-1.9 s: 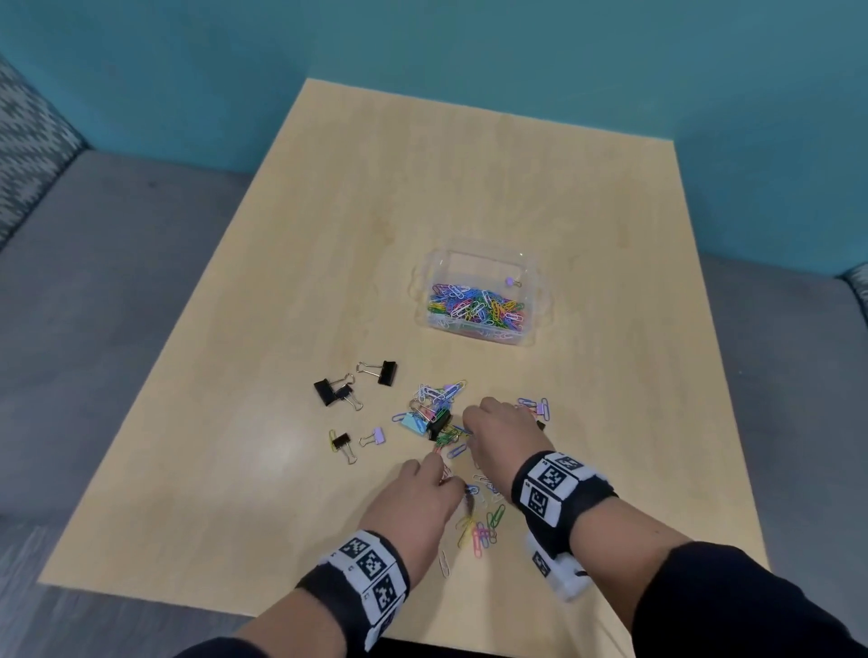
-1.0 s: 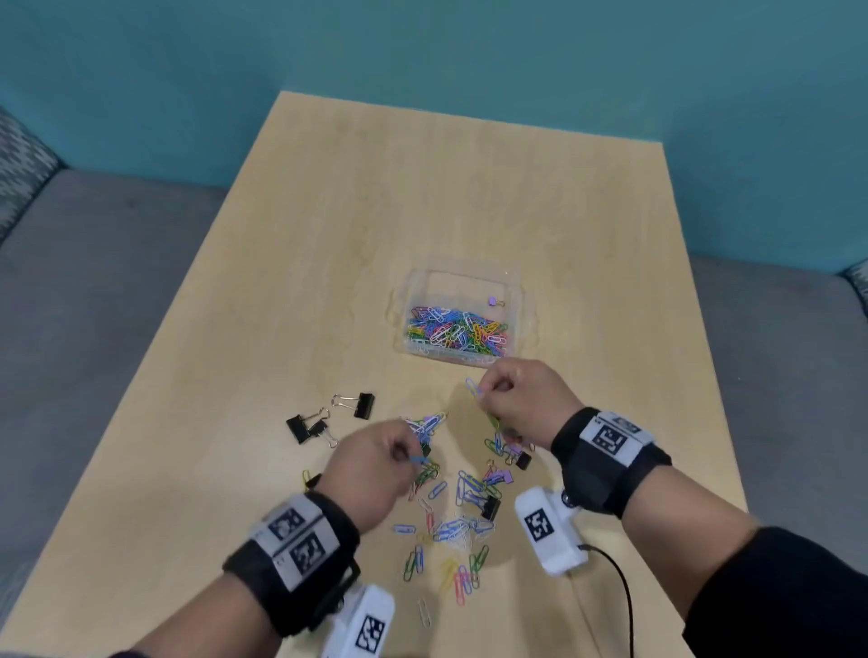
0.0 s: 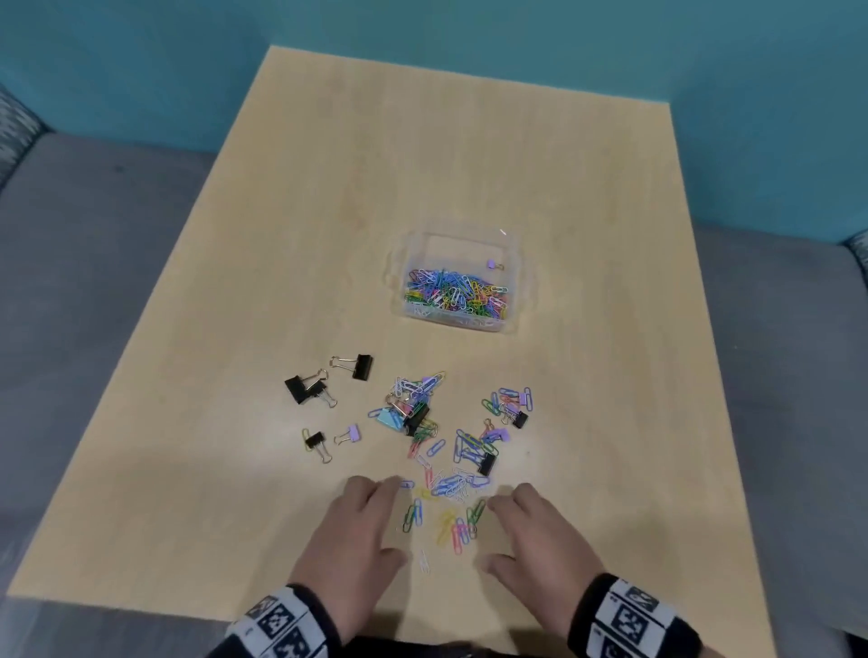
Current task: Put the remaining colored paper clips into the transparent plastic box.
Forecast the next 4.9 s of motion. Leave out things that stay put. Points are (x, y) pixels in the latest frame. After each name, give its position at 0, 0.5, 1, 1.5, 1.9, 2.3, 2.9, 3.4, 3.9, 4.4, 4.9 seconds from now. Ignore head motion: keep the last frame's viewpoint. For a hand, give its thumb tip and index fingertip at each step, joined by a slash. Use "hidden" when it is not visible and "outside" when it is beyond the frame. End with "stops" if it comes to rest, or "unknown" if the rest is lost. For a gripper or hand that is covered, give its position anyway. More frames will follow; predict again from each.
medium black binder clip: (486, 464) (481, 453) (477, 442) (475, 445) (472, 448) (472, 448) (472, 448) (472, 448) (459, 434) stops
left hand: (403, 558)/(407, 481) (430, 504)/(436, 473) (400, 510)/(419, 497) (431, 474)/(425, 483) (424, 317)/(423, 321) (413, 301)/(416, 293) (433, 518)/(418, 460) (413, 500)/(418, 439) (421, 477)/(423, 455) (388, 492)/(411, 478) (410, 365)/(419, 366)
right hand: (481, 564)/(482, 507) (456, 497)/(447, 481) (476, 534)/(463, 505) (478, 476)/(481, 486) (497, 309)/(504, 325) (523, 299)/(515, 302) (450, 519)/(453, 503) (436, 532)/(464, 497) (450, 480)/(446, 466) (485, 488)/(459, 475) (495, 381)/(489, 385)

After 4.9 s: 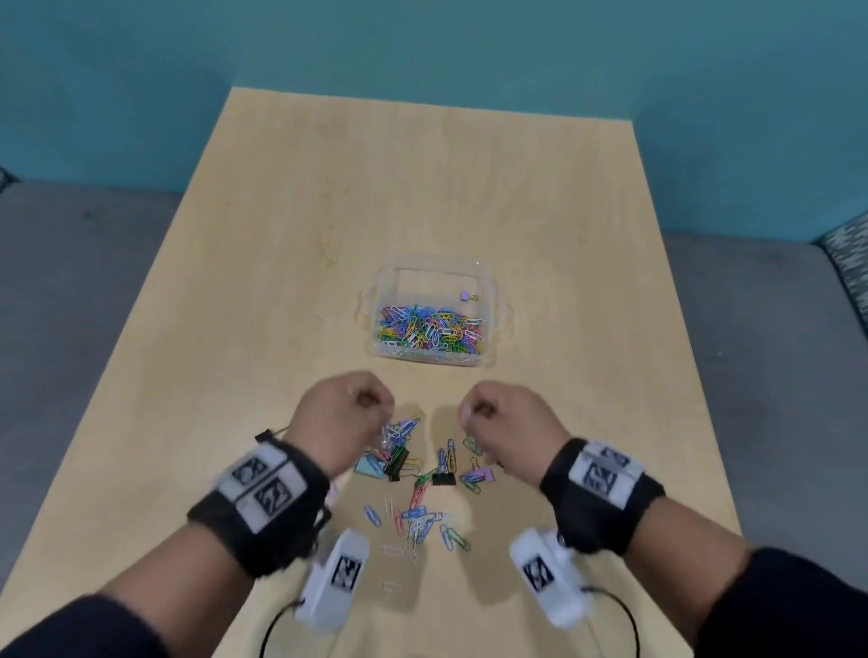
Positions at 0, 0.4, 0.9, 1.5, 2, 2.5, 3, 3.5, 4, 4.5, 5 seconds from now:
medium black binder clip: (443, 479) (443, 479) (443, 479) (443, 479) (450, 471) (456, 464) (463, 466) stops
left hand: (382, 414)/(391, 415) (401, 319)/(410, 307) (376, 646)/(387, 631) (380, 558)/(373, 489) (401, 517)/(413, 496) (383, 540)/(391, 528) (372, 544)/(393, 519) (387, 385)/(391, 383) (349, 365)/(359, 367) (355, 426)/(382, 419) (370, 430)/(386, 423)
right hand: (472, 423)/(465, 430) (450, 320)/(455, 308) (463, 642)/(449, 627) (448, 570)/(440, 508) (445, 521)/(426, 509) (447, 505)/(451, 513) (461, 500)/(465, 509) (475, 359)/(479, 363) (491, 352)/(483, 351) (528, 423)/(517, 423) (472, 436)/(483, 416)

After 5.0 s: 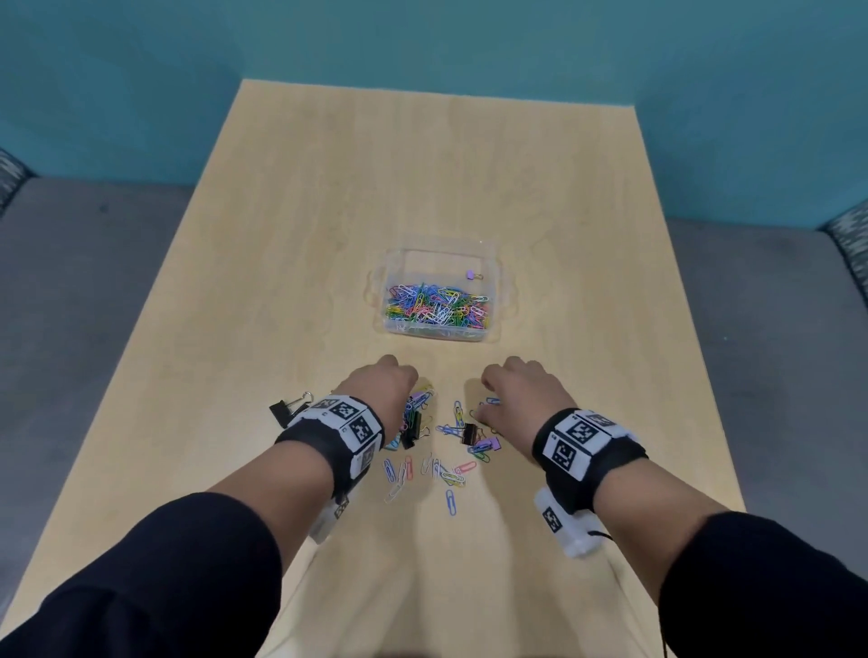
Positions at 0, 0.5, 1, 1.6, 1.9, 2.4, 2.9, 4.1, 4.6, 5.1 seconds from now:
left hand: (379, 401)/(395, 395) (389, 404)/(394, 398) (376, 389)/(379, 386) (392, 293)/(396, 286) (381, 393)/(397, 384) (392, 393)/(401, 392) (381, 398)/(387, 396) (414, 300)/(422, 295) (402, 375)/(414, 379) (376, 409)/(421, 388)
right hand: (478, 407)/(489, 388) (502, 412)/(490, 398) (509, 382)/(499, 378) (481, 289)/(478, 281) (554, 390)/(532, 392) (542, 408)/(535, 412) (531, 399)/(521, 403) (510, 414)/(501, 413) (469, 280)/(461, 267) (478, 405)/(428, 382)

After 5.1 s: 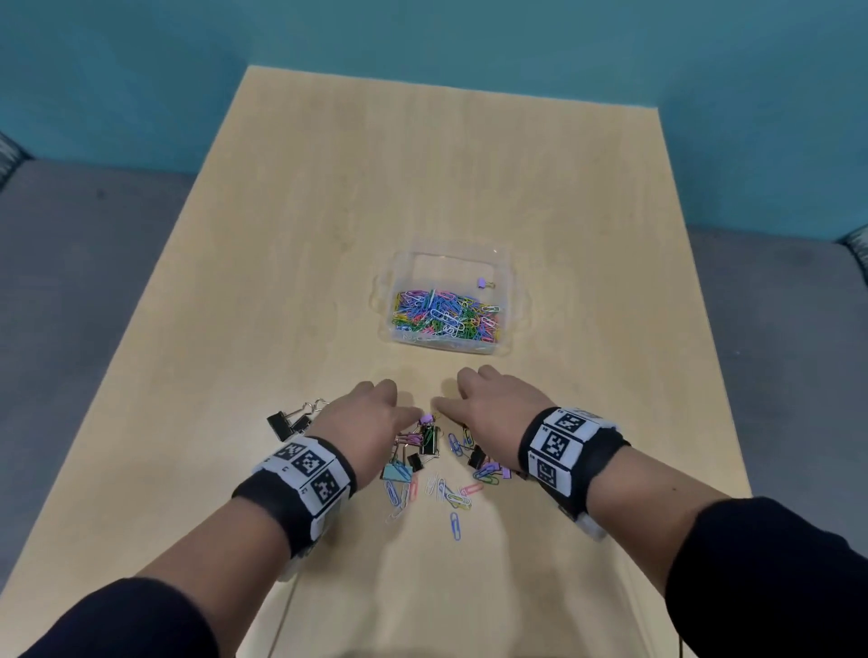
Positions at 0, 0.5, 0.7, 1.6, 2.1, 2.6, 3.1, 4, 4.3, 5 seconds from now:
left hand: (380, 424)/(427, 403) (376, 431)/(412, 414) (402, 441)/(443, 418) (375, 521)/(390, 506) (365, 542)/(404, 475) (377, 582)/(391, 536) (398, 582)/(408, 530) (414, 574)/(427, 522) (434, 527)/(447, 480) (384, 569)/(415, 539)
right hand: (487, 423)/(434, 397) (484, 439)/(446, 417) (481, 445)/(452, 430) (477, 499)/(447, 456) (480, 534)/(464, 473) (518, 599)/(493, 538) (524, 556)/(500, 508) (467, 562)/(458, 512) (456, 544)/(452, 511) (527, 556)/(491, 537)

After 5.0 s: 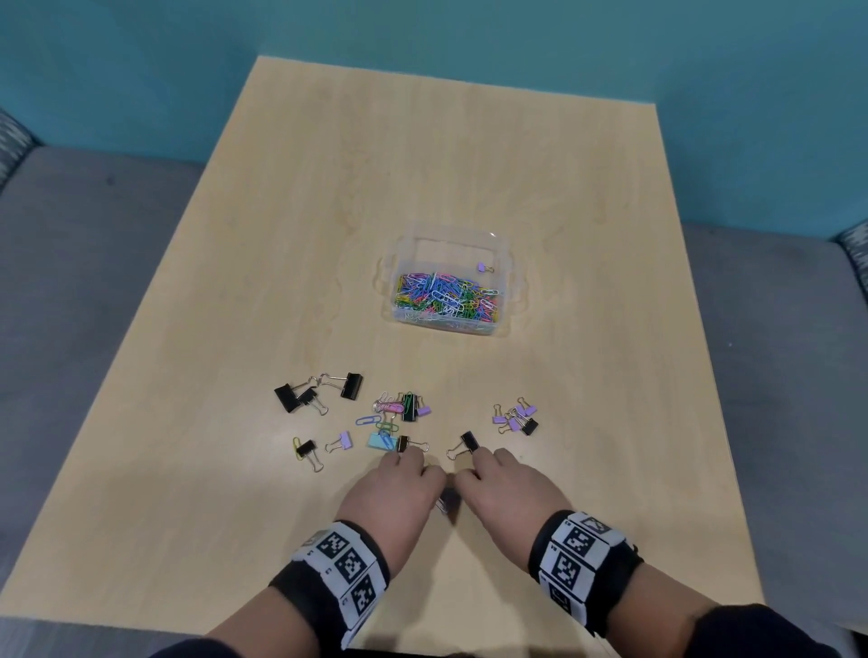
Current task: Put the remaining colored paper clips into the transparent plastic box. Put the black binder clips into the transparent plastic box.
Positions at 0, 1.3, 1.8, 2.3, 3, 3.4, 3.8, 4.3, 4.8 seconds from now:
left hand: (385, 531)/(414, 504) (421, 287)/(437, 278) (391, 457)/(398, 446) (387, 530)/(410, 503) (386, 497)/(410, 487) (393, 504)/(418, 474) (394, 492)/(417, 478) (399, 339)/(413, 341) (424, 424)/(430, 416)
right hand: (519, 519)/(486, 502) (521, 521)/(490, 492) (510, 407)/(503, 399) (484, 322)/(473, 320) (506, 501)/(508, 504) (521, 497)/(498, 483) (519, 465)/(509, 464) (519, 295)/(512, 282) (570, 514)/(556, 483)

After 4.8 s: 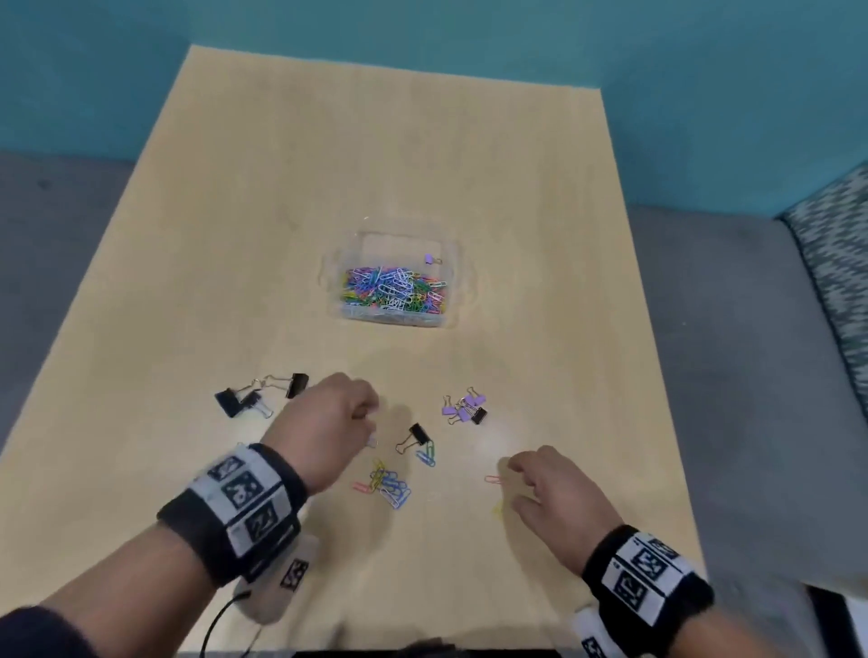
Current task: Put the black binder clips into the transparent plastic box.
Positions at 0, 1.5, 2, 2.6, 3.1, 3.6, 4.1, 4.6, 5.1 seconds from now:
large black binder clip: (359, 405) (359, 405) (359, 405) (359, 405) (359, 405) (357, 411) (376, 417) (416, 372) (413, 377)
light blue binder clip: (332, 440) (332, 440) (332, 440) (332, 440) (332, 440) (338, 441) (310, 443) (279, 444) (264, 427)
left hand: (368, 421)/(375, 413) (379, 481)/(394, 476) (381, 479)/(392, 472) (368, 334)/(364, 333) (305, 369)/(311, 371) (345, 446)/(323, 432) (327, 451)/(311, 427) (287, 449)/(270, 429) (317, 448)/(336, 399)
right hand: (519, 500)/(506, 471) (468, 492)/(448, 475) (474, 512)/(441, 477) (472, 355)/(461, 343) (463, 414)/(447, 408) (368, 424)/(356, 399) (372, 403)/(376, 405) (412, 378)/(415, 359) (429, 455)/(413, 423)

